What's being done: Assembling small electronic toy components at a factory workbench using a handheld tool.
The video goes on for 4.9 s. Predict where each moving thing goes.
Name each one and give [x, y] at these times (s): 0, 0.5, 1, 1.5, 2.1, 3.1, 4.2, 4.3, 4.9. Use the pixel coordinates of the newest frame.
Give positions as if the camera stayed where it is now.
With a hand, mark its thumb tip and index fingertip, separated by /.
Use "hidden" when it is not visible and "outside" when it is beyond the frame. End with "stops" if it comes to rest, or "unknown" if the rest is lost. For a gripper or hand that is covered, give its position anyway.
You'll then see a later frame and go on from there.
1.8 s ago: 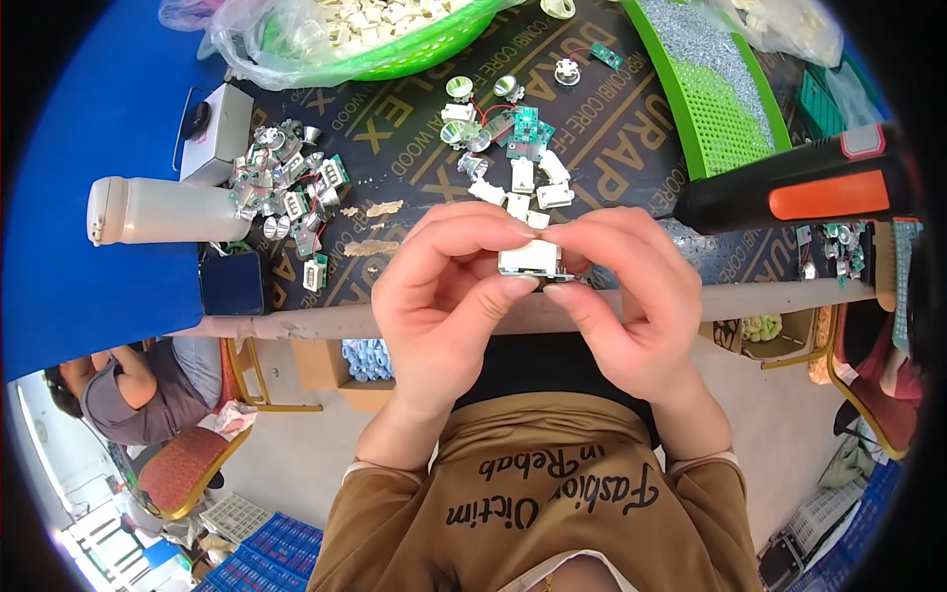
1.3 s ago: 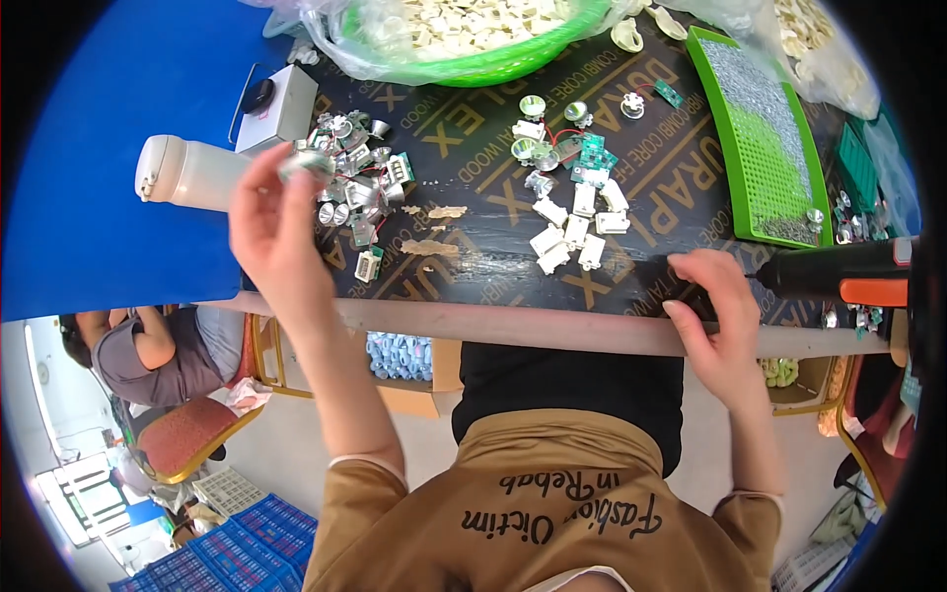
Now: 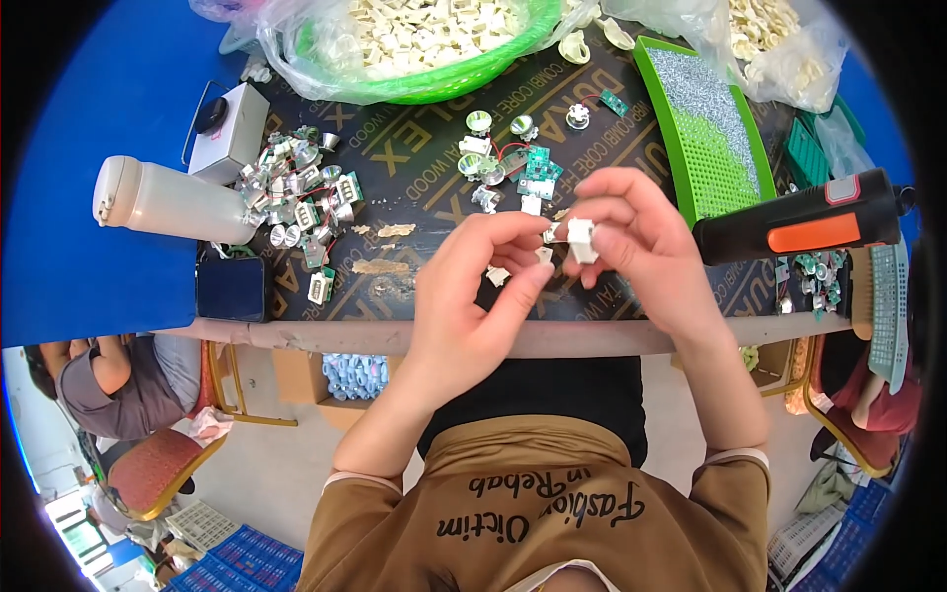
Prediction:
white plastic battery housing: [582, 240] [554, 293] [519, 275] [545, 270] [563, 282] [572, 277] [600, 278] [601, 277] [579, 284]
green circuit board with wired reflector: [613, 102] [613, 102] [613, 102] [610, 128] [646, 302] [615, 284] [607, 293] stops
left hand: [543, 272]/[542, 229] [554, 312]/[542, 271] [520, 289]/[513, 268] [517, 259]/[538, 244] [556, 301]/[561, 253] [579, 291]/[573, 230] [575, 287]/[596, 260] [575, 289]/[597, 261] [592, 308]/[589, 276]
right hand: [592, 234]/[580, 193] [563, 302]/[567, 270] [589, 182]/[573, 150] [622, 137]/[613, 114] [648, 330]/[646, 286] [632, 298]/[634, 269] [624, 315]/[633, 288] [622, 315]/[632, 288] [610, 317]/[618, 288]

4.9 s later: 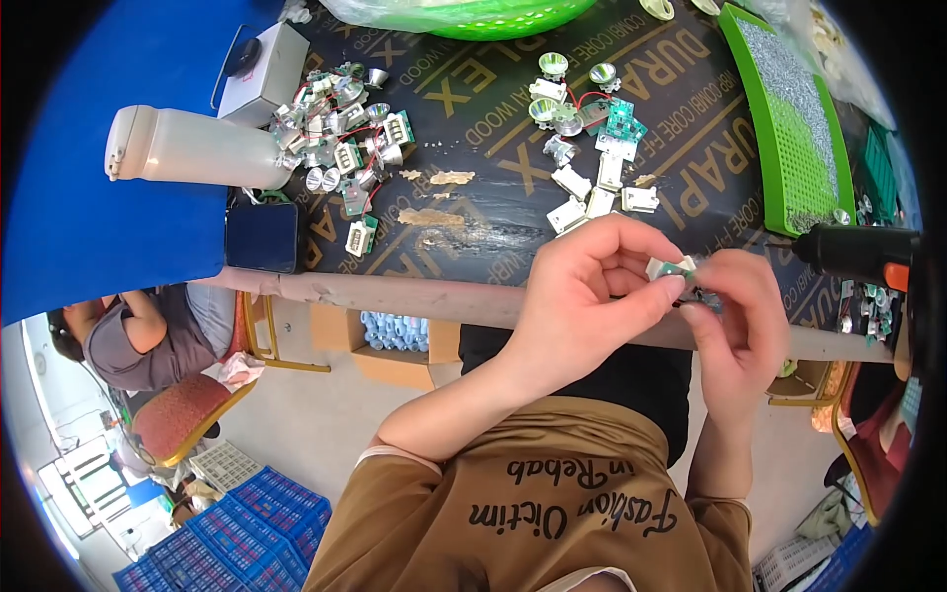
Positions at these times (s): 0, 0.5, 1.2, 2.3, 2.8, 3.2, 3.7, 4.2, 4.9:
white plastic battery housing: [669, 268] [675, 267] [665, 276] [661, 266] [662, 265] [661, 263] [662, 259] [676, 227] [714, 261]
green circuit board with wired reflector: [682, 278] [687, 277] [676, 293] [691, 286] [691, 286] [691, 283] [692, 281] [703, 249] [732, 279]
black and orange electric screwdriver: [866, 255] [866, 255] [866, 255] [866, 255] [866, 255] [866, 255] [866, 255] [866, 255] [906, 324]
left hand: [670, 293]/[670, 255] [674, 289]/[666, 249] [665, 316]/[657, 226] [665, 289]/[676, 252] [667, 290]/[672, 261] [668, 286]/[677, 256] [669, 282]/[676, 258] [682, 244]/[691, 215] [725, 282]/[726, 272]
right hand: [685, 306]/[701, 275] [699, 305]/[708, 267] [684, 306]/[684, 265] [688, 316]/[715, 262] [684, 316]/[718, 262] [682, 317]/[717, 257] [683, 311]/[716, 262] [808, 319]/[815, 304] [876, 353]/[908, 261]

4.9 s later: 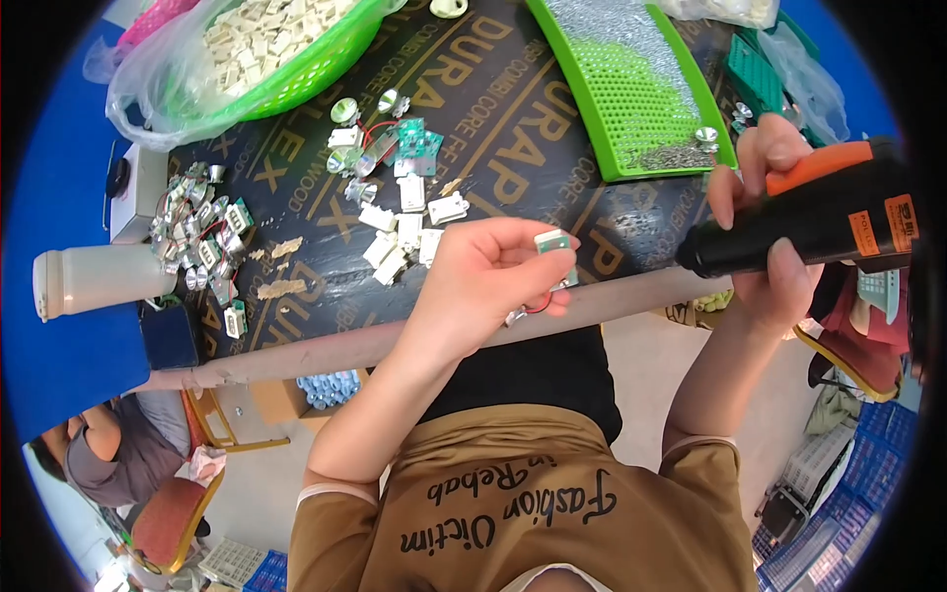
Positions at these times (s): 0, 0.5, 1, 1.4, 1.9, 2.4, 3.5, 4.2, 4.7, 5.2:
black and orange electric screwdriver: [806, 219] [768, 46] [709, 20] [704, 18] [780, 45] [709, 350] [706, 351] [689, 339] [827, 301] [749, 17]
right hand: [776, 269]/[791, 143] outside outside outside unknown

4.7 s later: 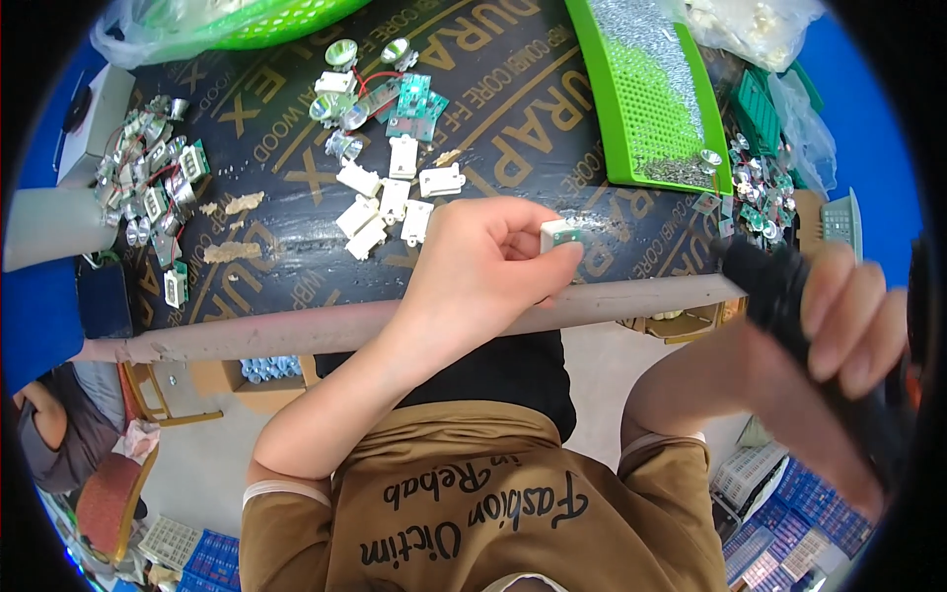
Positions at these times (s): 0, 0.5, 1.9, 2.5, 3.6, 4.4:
black and orange electric screwdriver: [829, 340] [787, 69] [728, 409] [714, 390] [693, 386] [754, 395]
left hand: [568, 259]/[569, 245] [566, 254]/[563, 244] [568, 239]/[566, 232] [568, 239]/[564, 235] [563, 243]/[562, 238] [566, 250]/[570, 236]
right hand: [863, 475]/[912, 275] [838, 92]/[802, 37] [775, 591]/[854, 453] [769, 578]/[842, 434] [756, 556]/[834, 403] [754, 569]/[841, 449]

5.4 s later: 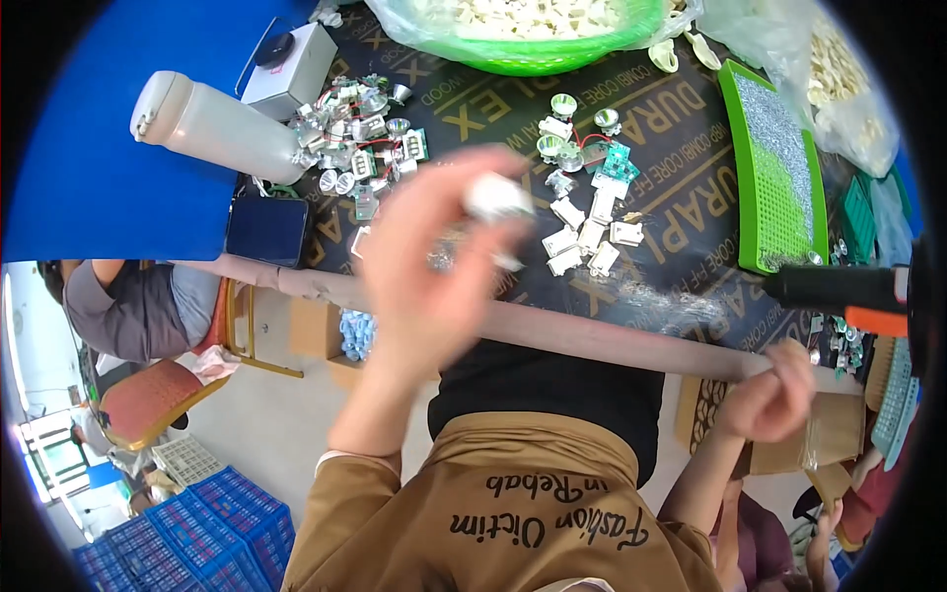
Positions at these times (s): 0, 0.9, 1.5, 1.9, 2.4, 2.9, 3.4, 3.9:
green circuit board with wired reflector: [617, 160] [614, 155] [696, 208] [702, 321] [688, 325] [680, 315] [673, 314] [665, 310]
white plastic battery housing: [564, 262] [564, 262] [564, 262] [563, 259] [627, 281] [668, 299] [666, 303] [657, 300]
left hand: [504, 218]/[503, 169] [482, 206]/[472, 205] [561, 273]/[564, 231] [554, 276]/[549, 246] [620, 298]/[630, 263] [645, 312]/[666, 276] [640, 318]/[672, 282] [662, 323]/[653, 246]
right hand: [778, 376]/[791, 365] [647, 208]/[636, 166] [705, 206]/[707, 164] [699, 337]/[702, 305] [695, 335]/[710, 304] [685, 331]/[700, 297] [682, 330]/[693, 294] [673, 332]/[683, 293]

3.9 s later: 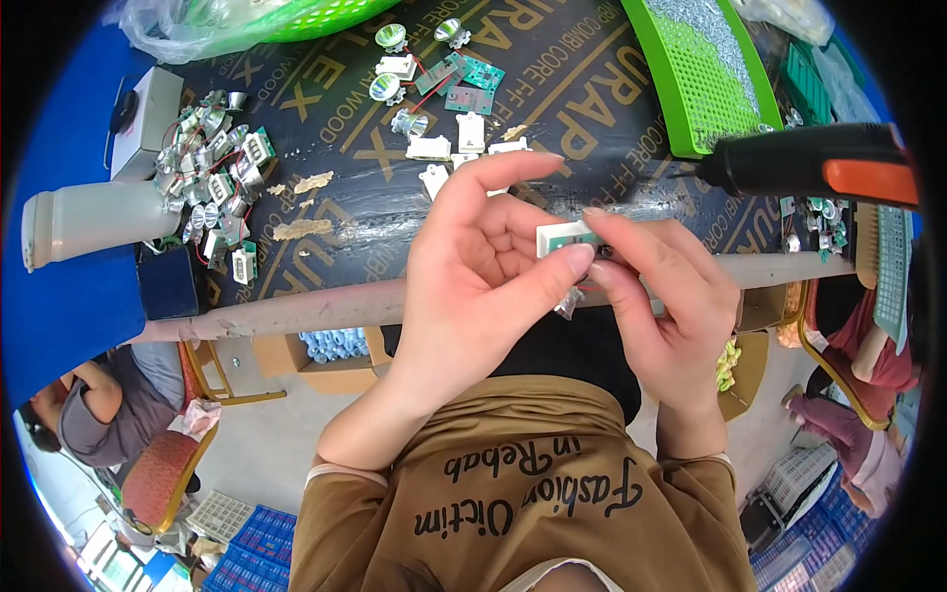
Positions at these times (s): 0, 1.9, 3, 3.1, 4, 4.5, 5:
black and orange electric screwdriver: [814, 164] [814, 164] [814, 164] [814, 164] [814, 164] [876, 198] hidden
green circuit board with wired reflector: [577, 243] [590, 237] [612, 236] [617, 234] [661, 194] [653, 214] [652, 214]
white plastic battery housing: [559, 235] [568, 229] [576, 219] [580, 214] [621, 175] [621, 201] [615, 203]
left hand: [581, 259]/[545, 165] [578, 249]/[522, 165] [589, 243]/[549, 135] [589, 236]/[548, 131] [625, 203]/[630, 187] [626, 225]/[624, 211] [620, 227]/[616, 213]
right hand: [603, 263]/[599, 214] [600, 259]/[589, 209] [614, 251]/[613, 225] [615, 247]/[617, 220] [857, 261]/[886, 185] unknown

